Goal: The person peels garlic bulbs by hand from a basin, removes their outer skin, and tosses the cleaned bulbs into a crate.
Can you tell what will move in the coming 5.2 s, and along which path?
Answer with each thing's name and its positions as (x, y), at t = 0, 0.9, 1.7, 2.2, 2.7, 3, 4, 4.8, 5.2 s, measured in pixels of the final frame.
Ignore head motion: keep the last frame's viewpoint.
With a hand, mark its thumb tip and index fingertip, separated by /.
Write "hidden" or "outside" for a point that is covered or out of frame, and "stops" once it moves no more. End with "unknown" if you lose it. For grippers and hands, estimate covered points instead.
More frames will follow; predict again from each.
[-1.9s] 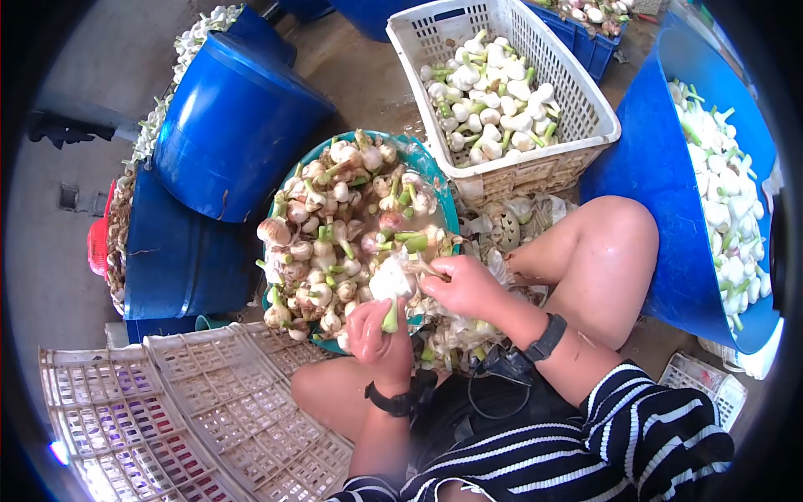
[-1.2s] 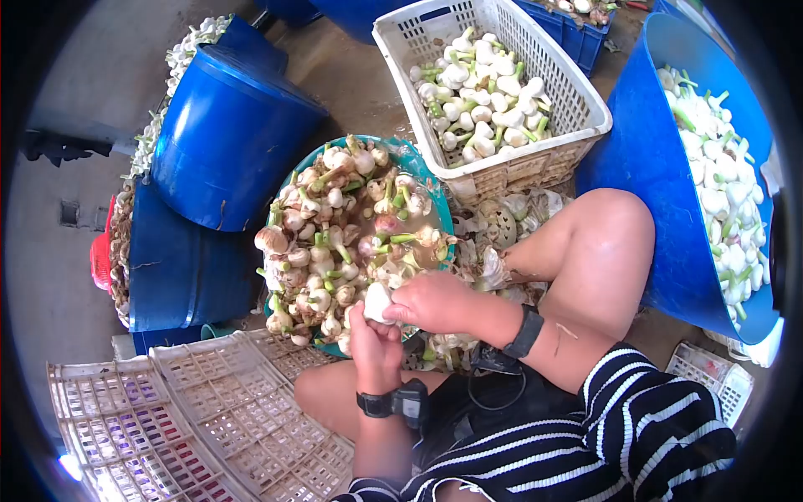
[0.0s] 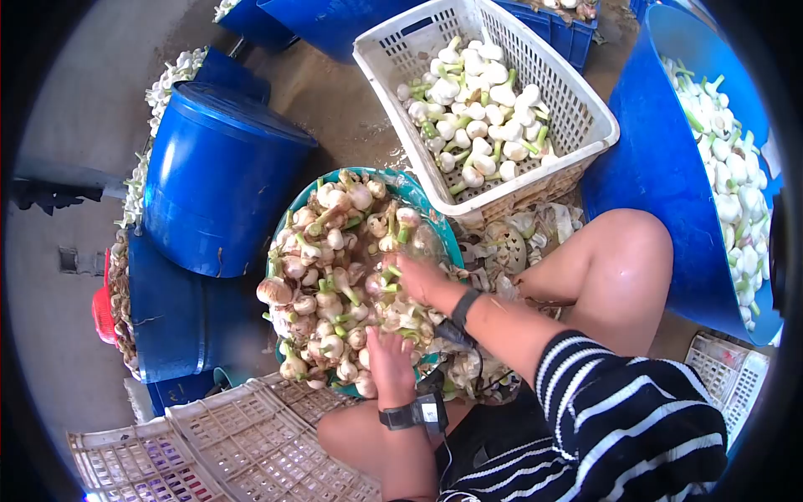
garlic bulb with green stem: (391, 265) (392, 356) (398, 347) (381, 361) (395, 360) (383, 364) hidden hidden hidden
garlic bulb with green stem: hidden hidden hidden hidden hidden hidden (396, 311) (409, 344) (414, 356)
left hand: (364, 327)/(380, 321) (385, 355)/(389, 329) (388, 356)/(384, 341) (355, 356)/(371, 349) (358, 352)/(376, 350) (352, 357)/(377, 353) (372, 319)/(349, 311) (400, 343)/(402, 332) (434, 364)/(386, 326)
right hand: (403, 273)/(397, 260) (414, 360)/(425, 357) (416, 342)/(407, 347) (447, 325)/(443, 304) (419, 373)/(406, 345) (465, 340)/(465, 331) (405, 332)/(394, 306) (422, 322)/(421, 336) (424, 331)/(428, 336)

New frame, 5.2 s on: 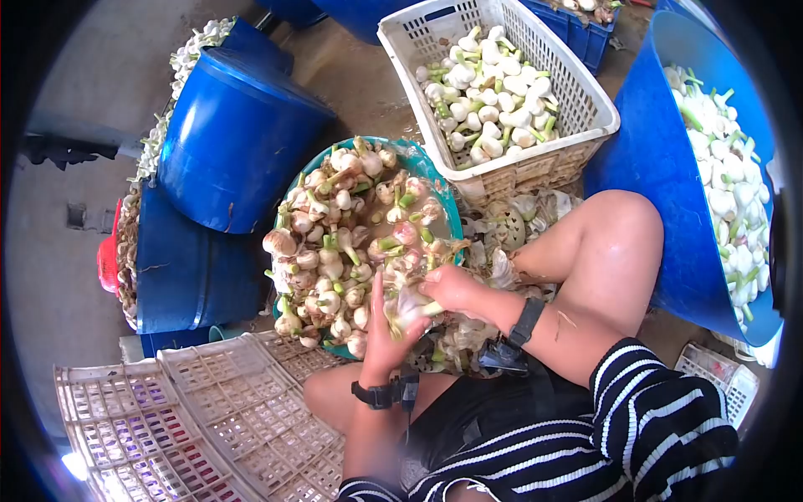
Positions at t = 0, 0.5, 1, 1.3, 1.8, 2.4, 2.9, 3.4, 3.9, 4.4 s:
garlic bulb with green stem: (406, 309) (405, 318) (391, 286) (384, 321) (386, 309) (432, 249) hidden hidden hidden hidden
garlic bulb with green stem: hidden hidden hidden hidden hidden hidden (417, 259) (390, 305) (411, 310) (398, 323)
large white garlic skin: hidden hidden (424, 290) (485, 224) hidden hidden hidden hidden hidden hidden
left hand: (424, 317)/(383, 276) (410, 315)/(377, 282) (377, 298)/(377, 279) (357, 304)/(379, 291) (345, 300)/(369, 297) (353, 308)/(382, 286) (364, 296)/(371, 294) (371, 288)/(385, 280) (423, 309)/(411, 285) (345, 312)/(359, 299)
right hand: (418, 285)/(422, 292) (409, 293)/(413, 295) (436, 256)/(416, 259) (516, 171)/(488, 180) (422, 291)/(427, 298) (450, 207)/(420, 223) (410, 256)/(408, 263) (401, 297)/(403, 309) (414, 282)/(414, 292) (421, 281)/(410, 296)

